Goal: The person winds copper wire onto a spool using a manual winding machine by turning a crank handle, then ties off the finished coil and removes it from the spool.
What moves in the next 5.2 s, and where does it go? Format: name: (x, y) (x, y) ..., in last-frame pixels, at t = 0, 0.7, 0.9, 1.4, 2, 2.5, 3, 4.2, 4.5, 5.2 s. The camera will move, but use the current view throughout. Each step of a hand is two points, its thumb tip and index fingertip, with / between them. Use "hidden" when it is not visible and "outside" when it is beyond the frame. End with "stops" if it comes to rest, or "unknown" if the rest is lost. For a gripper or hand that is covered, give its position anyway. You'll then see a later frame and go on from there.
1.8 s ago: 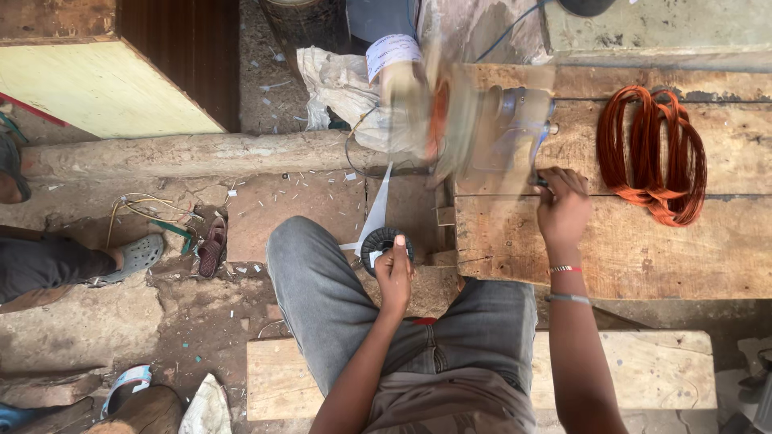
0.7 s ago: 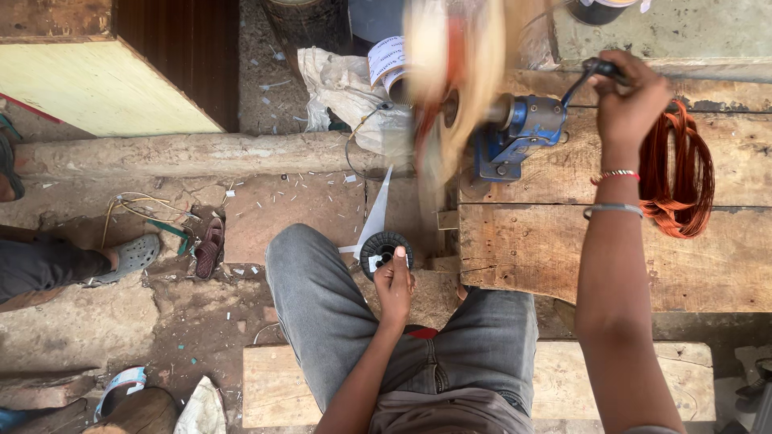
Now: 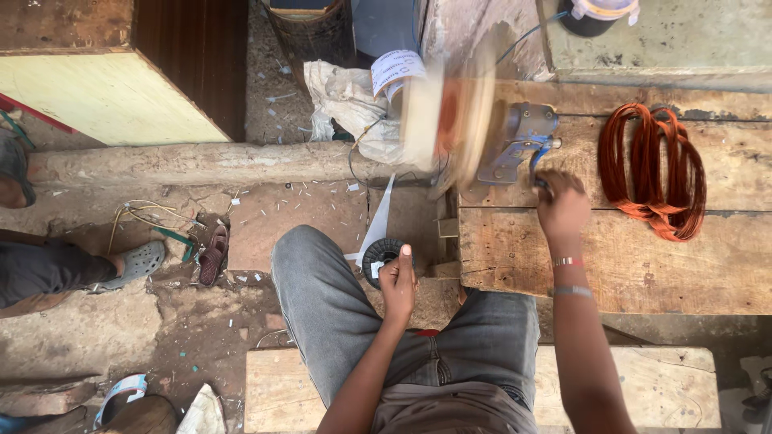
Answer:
blue crank with black handle: (542, 182) (620, 147) (630, 105) (569, 93) (547, 195) (612, 182) (619, 81) (573, 207) (619, 168) (579, 86)
wooden winding spool frame: (456, 121) (458, 103) (461, 101) (461, 100) (450, 128) (458, 133) (453, 119) (457, 115) stops
copper wire coil: (449, 115) (440, 88) (445, 89) (443, 92) (433, 140) (452, 135) (434, 125) (432, 109) (438, 102) (433, 111)
right hand: (546, 183)/(540, 174) (629, 148)/(631, 139) (631, 105)/(633, 86) (564, 102)/(567, 83) (549, 198)/(546, 189) (630, 168)/(621, 166) (620, 90)/(620, 67) (576, 206)/(576, 206) (644, 167)/(630, 150) (578, 96)/(576, 79)

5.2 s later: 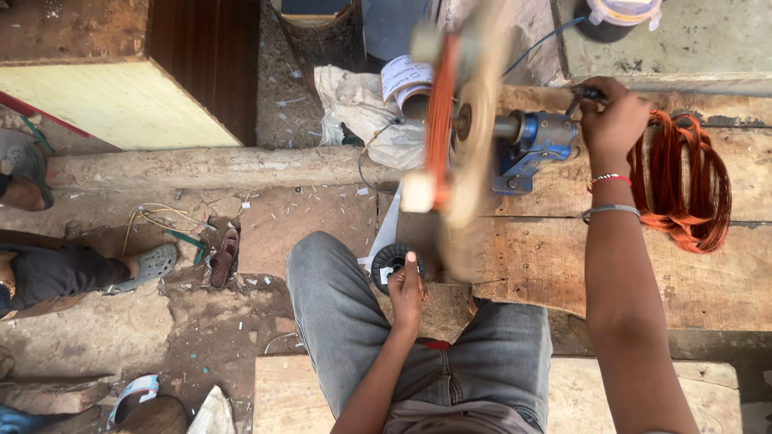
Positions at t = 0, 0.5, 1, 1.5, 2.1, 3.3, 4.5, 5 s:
blue crank with black handle: (591, 94) (558, 177) (601, 212) (646, 119) (595, 134) (640, 161) (560, 171) (570, 220)
wooden winding spool frame: (470, 123) (484, 120) (469, 112) (470, 116) (478, 109) (470, 119) (471, 124) (457, 132)
copper wire coil: (442, 121) (470, 109) (448, 106) (453, 104) (468, 101) (444, 112) (458, 123) (432, 128)
right hand: (590, 104)/(587, 87) (558, 178)/(554, 177) (608, 206)/(603, 203) (651, 116)/(651, 101) (579, 111)/(598, 110) (640, 160)/(648, 148) (561, 171)/(563, 179) (575, 215)/(573, 212)

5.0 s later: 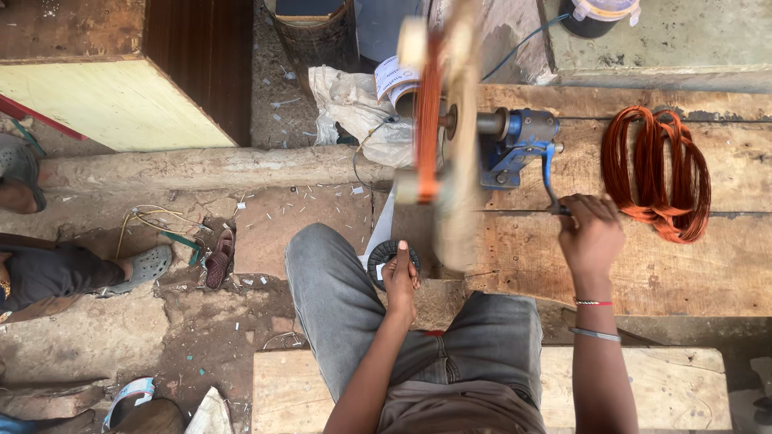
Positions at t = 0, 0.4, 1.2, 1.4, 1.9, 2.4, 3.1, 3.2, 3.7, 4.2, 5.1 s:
blue crank with black handle: (562, 209) (610, 185) (596, 80) (567, 102) (545, 181) (590, 205) (618, 77) (602, 72) (562, 141) (553, 203) (631, 114)
wooden winding spool frame: (452, 124) (459, 139) (479, 126) (459, 130) (455, 138) (457, 121) (459, 130) (474, 115) (459, 114) (459, 121) (458, 135)
copper wire coil: (428, 121) (446, 136) (460, 124) (448, 139) (440, 139) (432, 119) (446, 137) (464, 113) (438, 112) (434, 118) (446, 135)
right hand: (566, 204)/(564, 200) (628, 178)/(616, 173) (595, 88)/(590, 72) (568, 108)/(566, 89) (547, 180)/(542, 176) (597, 193)/(591, 194) (626, 89)/(618, 73) (606, 86)/(603, 64) (557, 132)/(560, 129) (557, 207)/(554, 198) (644, 110)/(634, 98)

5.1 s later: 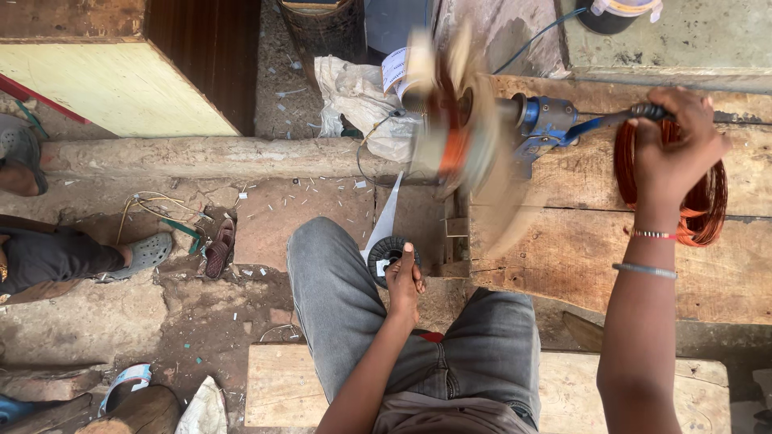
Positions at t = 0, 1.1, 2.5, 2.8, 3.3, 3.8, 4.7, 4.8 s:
blue crank with black handle: (645, 111) (560, 159) (592, 198) stops
wooden winding spool frame: (464, 130) (472, 94) (497, 112) (502, 112) (481, 114) (457, 132) (475, 142) (458, 144)
copper wire coil: (452, 130) (454, 88) (459, 110) (464, 116) hidden hidden hidden hidden
left hand: (409, 245)/(411, 276) (414, 242)/(409, 273) (373, 151)/(443, 99) (480, 131)/(489, 93) (460, 116)/(473, 77) (445, 109)/(455, 90) (441, 111)/(445, 86) (447, 108)/(453, 95)
right hand: (657, 109)/(647, 96) (552, 163)/(559, 159) (534, 130)/(536, 102) (565, 54)/(571, 50) (489, 105)/(484, 83) (480, 108)/(458, 101) (469, 109)/(465, 87) (477, 124)/(480, 119)

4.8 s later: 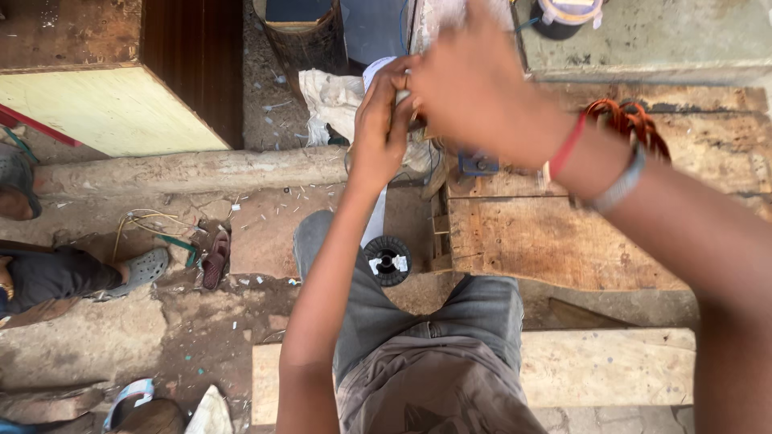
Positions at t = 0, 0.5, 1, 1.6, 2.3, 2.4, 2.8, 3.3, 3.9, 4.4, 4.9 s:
wooden winding spool frame: (425, 127) (457, 110) (457, 110) (449, 121) (454, 100) (455, 99) (449, 83) (441, 80) stops
copper wire coil: hidden (433, 109) (433, 109) (426, 116) (426, 104) (423, 106) (409, 104) (393, 112) (372, 205) (450, 248) (439, 208)
left hand: (412, 95)/(416, 83) (467, 165)/(473, 158) (362, 173)/(380, 183) (418, 135)/(417, 145) (457, 58)/(431, 73) (459, 52)/(430, 66) (446, 9)/(418, 36) (427, 9)/(400, 38) (319, 127)/(330, 172) (444, 194)/(442, 200) (427, 220)/(431, 208)
right hand: (437, 105)/(440, 101) (648, 193)/(631, 198) (510, 299)/(485, 293) (487, 162)/(473, 164) (405, 199)/(401, 199) (397, 191)/(392, 193) (405, 162)/(393, 160) (380, 167)/(377, 166) (417, 202)/(408, 191) (461, 201)/(457, 202) (465, 211)/(449, 198)

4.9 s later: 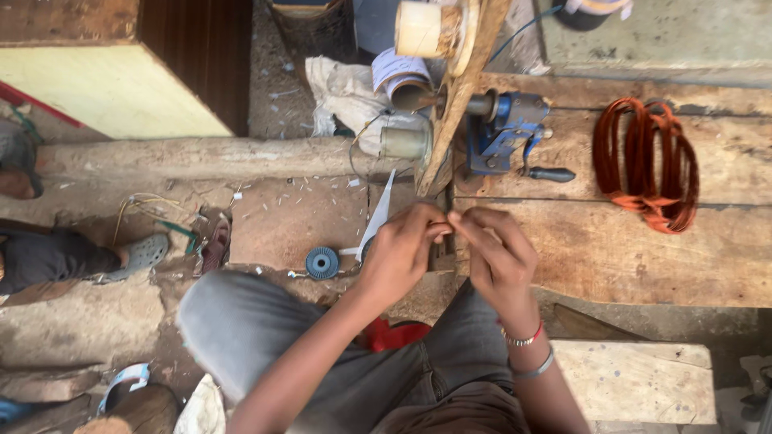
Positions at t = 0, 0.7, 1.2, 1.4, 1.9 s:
copper wire coil: (444, 229) (445, 304) (441, 312) (440, 297) (446, 280)
left hand: (431, 232)/(436, 221) (430, 258)/(435, 248) (424, 277)/(429, 271) (437, 267)/(444, 256) (432, 219)/(442, 212)
right hand: (472, 227)/(455, 214) (450, 240)/(454, 246) (444, 257)/(445, 259) (462, 253)/(465, 255) (460, 229)/(442, 212)

